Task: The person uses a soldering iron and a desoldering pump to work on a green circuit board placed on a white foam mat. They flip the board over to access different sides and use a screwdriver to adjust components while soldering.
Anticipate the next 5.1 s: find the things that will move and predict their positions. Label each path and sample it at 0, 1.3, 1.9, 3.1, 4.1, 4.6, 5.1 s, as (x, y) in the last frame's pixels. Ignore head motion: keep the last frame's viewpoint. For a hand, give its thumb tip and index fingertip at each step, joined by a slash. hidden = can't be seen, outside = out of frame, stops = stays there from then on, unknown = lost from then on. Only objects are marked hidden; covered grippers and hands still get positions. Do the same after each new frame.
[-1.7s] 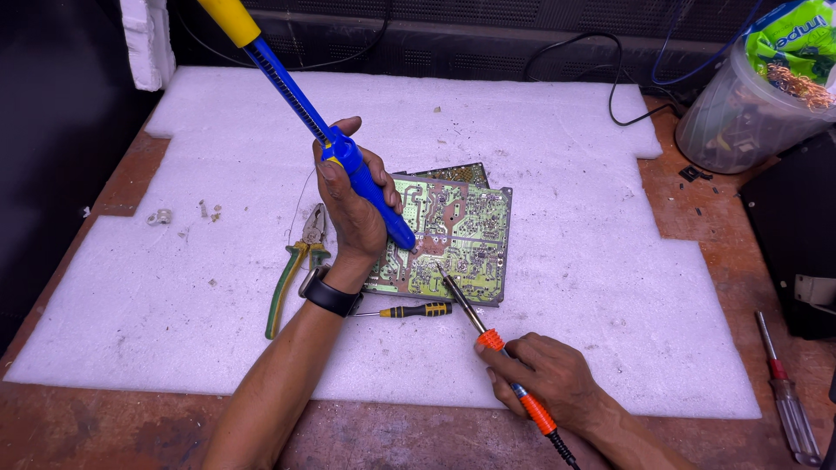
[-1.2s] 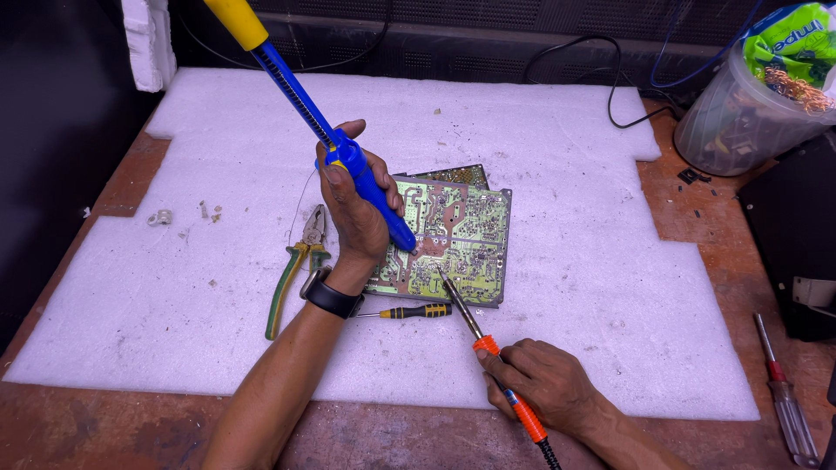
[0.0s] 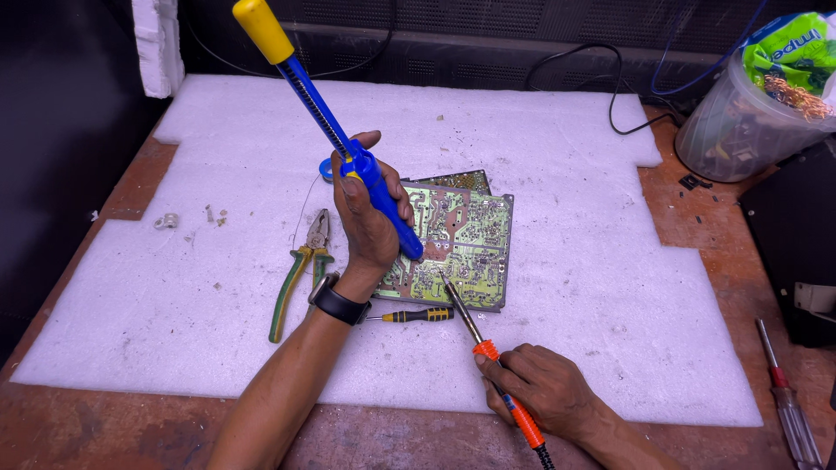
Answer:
blue and yellow desoldering pump: (353, 157) (365, 167) (371, 173) (326, 272) (462, 394) (481, 390) (441, 345)
orange soldering iron: (487, 354) (485, 355) (484, 355) (514, 356) (558, 330) (521, 309) (573, 270)
left hand: (347, 182)/(376, 142) (359, 192)/(387, 149) (365, 201)/(393, 154) (343, 310)/(349, 231) (487, 452)/(465, 372) (516, 449)/(499, 367) (455, 357)/(439, 336)
right hand: (491, 374)/(477, 359) (487, 375)/(476, 358) (483, 377)/(476, 361) (517, 376)/(513, 365) (600, 363)/(566, 348) (559, 341)/(533, 330) (576, 315)/(569, 283)

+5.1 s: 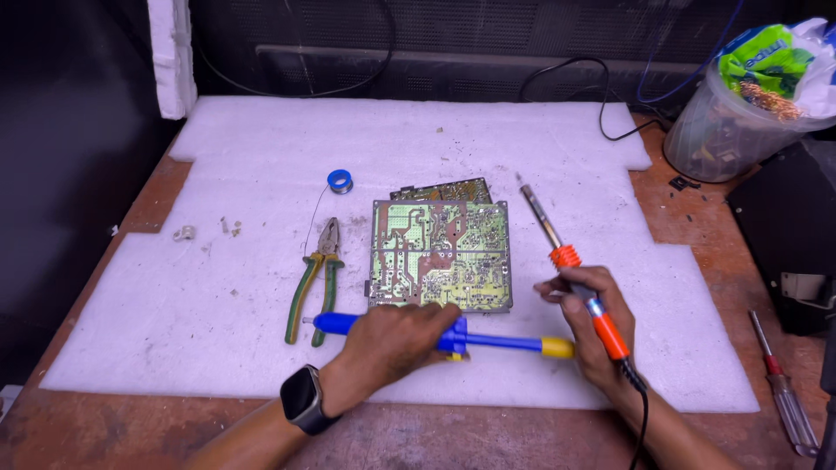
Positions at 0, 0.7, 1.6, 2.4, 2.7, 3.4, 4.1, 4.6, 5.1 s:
blue and yellow desoldering pump: (447, 337) (459, 279) (380, 266) (368, 270) (383, 268) (427, 282) (358, 241) (346, 214) (344, 218)
orange soldering iron: (567, 260) (485, 243) (414, 223) (403, 228) (419, 228) (543, 255) (522, 215) (534, 195) (519, 196)
large green and brown circuit board: (440, 255) (440, 255) (440, 255) (440, 255) (440, 255) (440, 255) (436, 253) (439, 221) (426, 223)
left hand: (461, 348)/(444, 328) (482, 322)/(460, 271) (406, 289)/(391, 242) (395, 291)/(381, 248) (413, 290)/(400, 253) (433, 312)/(439, 264) (371, 258)/(364, 229) (373, 231)/(356, 235) (373, 234)/(355, 242)
right hand: (572, 301)/(564, 273) (489, 303)/(469, 253) (500, 341)/(487, 328) (569, 422)/(593, 407) (601, 453)/(623, 422) (524, 299)/(524, 288) (515, 258)/(509, 239) (502, 228)/(512, 219) (488, 237)/(501, 209)

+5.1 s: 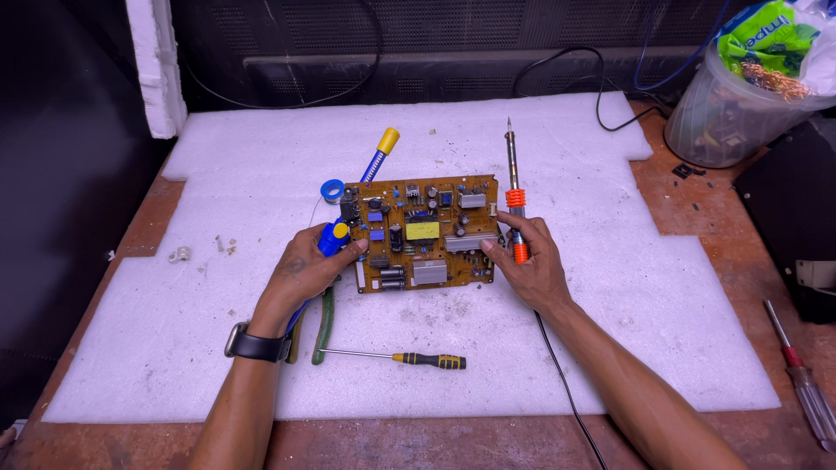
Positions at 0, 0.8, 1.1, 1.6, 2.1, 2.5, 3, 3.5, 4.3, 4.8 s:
blue and yellow desoldering pump: (337, 234) (336, 236) (336, 236) (336, 237) (335, 237) (333, 243) (331, 254) (330, 255) (330, 256) (334, 250)
orange soldering iron: (516, 200) (515, 203) (514, 205) (512, 204) (513, 205) (515, 206) (524, 217) (536, 210) (527, 211) (516, 212)
large green and brown circuit board: (422, 232) (418, 234) (419, 235) (418, 235) (418, 235) (419, 238) (424, 251) (424, 254) (424, 253) (420, 239)
left hand: (368, 248)/(350, 257) (370, 249)/(349, 253) (368, 250)/(345, 254) (367, 248)/(345, 252) (367, 251)/(346, 255) (370, 252)/(349, 255) (379, 270)/(364, 258) (379, 274)/(367, 255) (380, 273)/(362, 261) (366, 254)/(346, 259)
right hand: (487, 244)/(499, 214) (483, 247)/(496, 228) (481, 249)/(494, 227) (482, 249)/(492, 227) (483, 251)/(494, 228) (485, 255)/(495, 234) (491, 265)/(505, 259) (498, 256)/(514, 241) (492, 259)/(508, 241) (488, 251)/(499, 230)

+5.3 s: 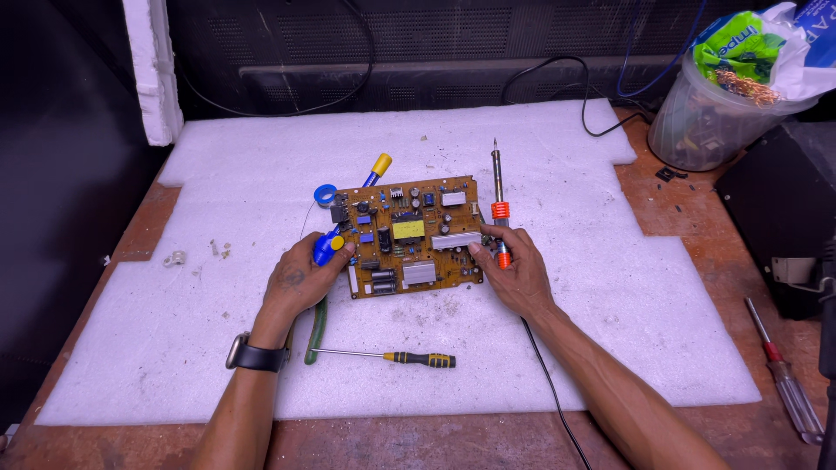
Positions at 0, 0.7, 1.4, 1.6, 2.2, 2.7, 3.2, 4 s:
blue and yellow desoldering pump: (330, 244) (327, 244) (328, 248) (326, 248) (325, 249) (323, 248) (329, 237) (359, 194)
orange soldering iron: (500, 211) (505, 210) (507, 211) (508, 211) (504, 211) (513, 208) (562, 194) (544, 211)
large green and brown circuit board: (410, 236) (414, 244) (416, 244) (415, 243) (414, 245) (414, 242) (440, 230) (442, 291)
left hand: (355, 249)/(337, 257) (351, 245)/(342, 261) (356, 248)/(347, 261) (356, 249)/(346, 264) (357, 253)/(345, 267) (358, 253)/(346, 268) (373, 240)/(357, 228) (377, 211)/(361, 210)
right hand: (473, 246)/(483, 228) (479, 247)/(487, 238) (480, 243)/(489, 236) (480, 245)/(488, 235) (480, 246)/(485, 232) (486, 248)/(494, 229) (521, 235)/(535, 207) (502, 255)/(523, 250)

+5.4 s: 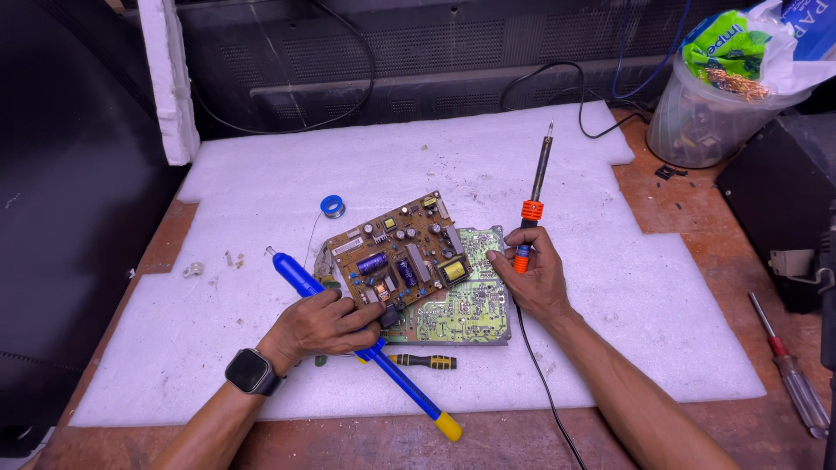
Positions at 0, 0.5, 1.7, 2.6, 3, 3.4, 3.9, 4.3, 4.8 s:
blue and yellow desoldering pump: (366, 347) (363, 341) (351, 292) (355, 247) (359, 251) (311, 240) (290, 257) (281, 256) (279, 256)
orange soldering iron: (532, 211) (532, 213) (537, 209) (514, 224) (475, 257) (481, 247) stops
small green and brown circuit board: (398, 257) (399, 254) (420, 259) (435, 268) (426, 271) (433, 270) stops
green and yellow pliers: (323, 272) (323, 272) (323, 272) (323, 272) (323, 272) (323, 272) (323, 272) (323, 272) (301, 290)
left hand: (380, 332)/(367, 327) (372, 324)/(359, 320) (376, 281)/(351, 269) (389, 262)/(377, 263) (384, 269)/(379, 249) (325, 242)/(302, 224) (299, 266)/(280, 241) (292, 286)/(285, 239) (298, 292)/(299, 271)
right hand: (492, 253)/(512, 243) (493, 254)/(512, 246) (514, 240)/(513, 236) (516, 270)/(490, 247) (468, 301)/(469, 287) (494, 269)/(490, 240) (500, 267)/(498, 240) stops

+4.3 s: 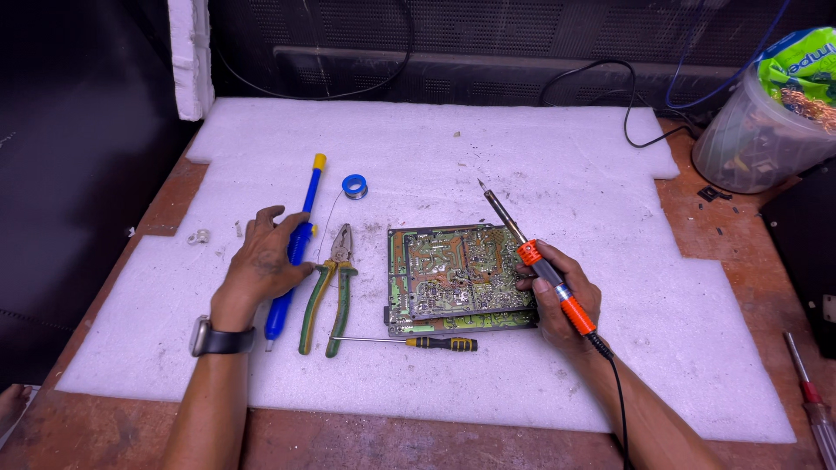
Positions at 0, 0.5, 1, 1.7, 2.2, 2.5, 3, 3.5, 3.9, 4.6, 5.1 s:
orange soldering iron: (529, 253) (526, 255) (523, 257) (521, 261) (549, 235) (539, 236) (543, 240) (542, 238) (576, 242) (578, 258) (590, 259)
small green and brown circuit board: (466, 273) (466, 274) (465, 275) (466, 275) (466, 275) (463, 273) (466, 263) (463, 263) (468, 257) (476, 257) (476, 273)
blue spool of solder wire: (354, 187) (354, 187) (354, 187) (355, 190) (344, 218) stops
small black and yellow screwdriver: (421, 342) (421, 342) (421, 342) (421, 342) (421, 342) (421, 342) (421, 342) (421, 342) (421, 342) (420, 379) (418, 380)
left hand: (309, 270)/(306, 218) (314, 277)/(317, 254) (319, 290)/(327, 276) (308, 234)/(299, 235) (418, 250)/(410, 253) (418, 259)/(400, 266) (408, 257)/(399, 263) (394, 251)/(382, 232) (397, 258)/(381, 219) (410, 285)/(410, 292) (400, 278)/(394, 291)
right hand: (541, 280)/(540, 252) (539, 281)/(538, 253) (534, 283)/(533, 253) (533, 286)/(532, 255) (533, 261)/(535, 236) (513, 272)/(527, 238) (505, 282)/(531, 244) (514, 275)/(532, 241) (530, 274)/(572, 244) (532, 285)/(563, 269) (529, 282)/(582, 274)

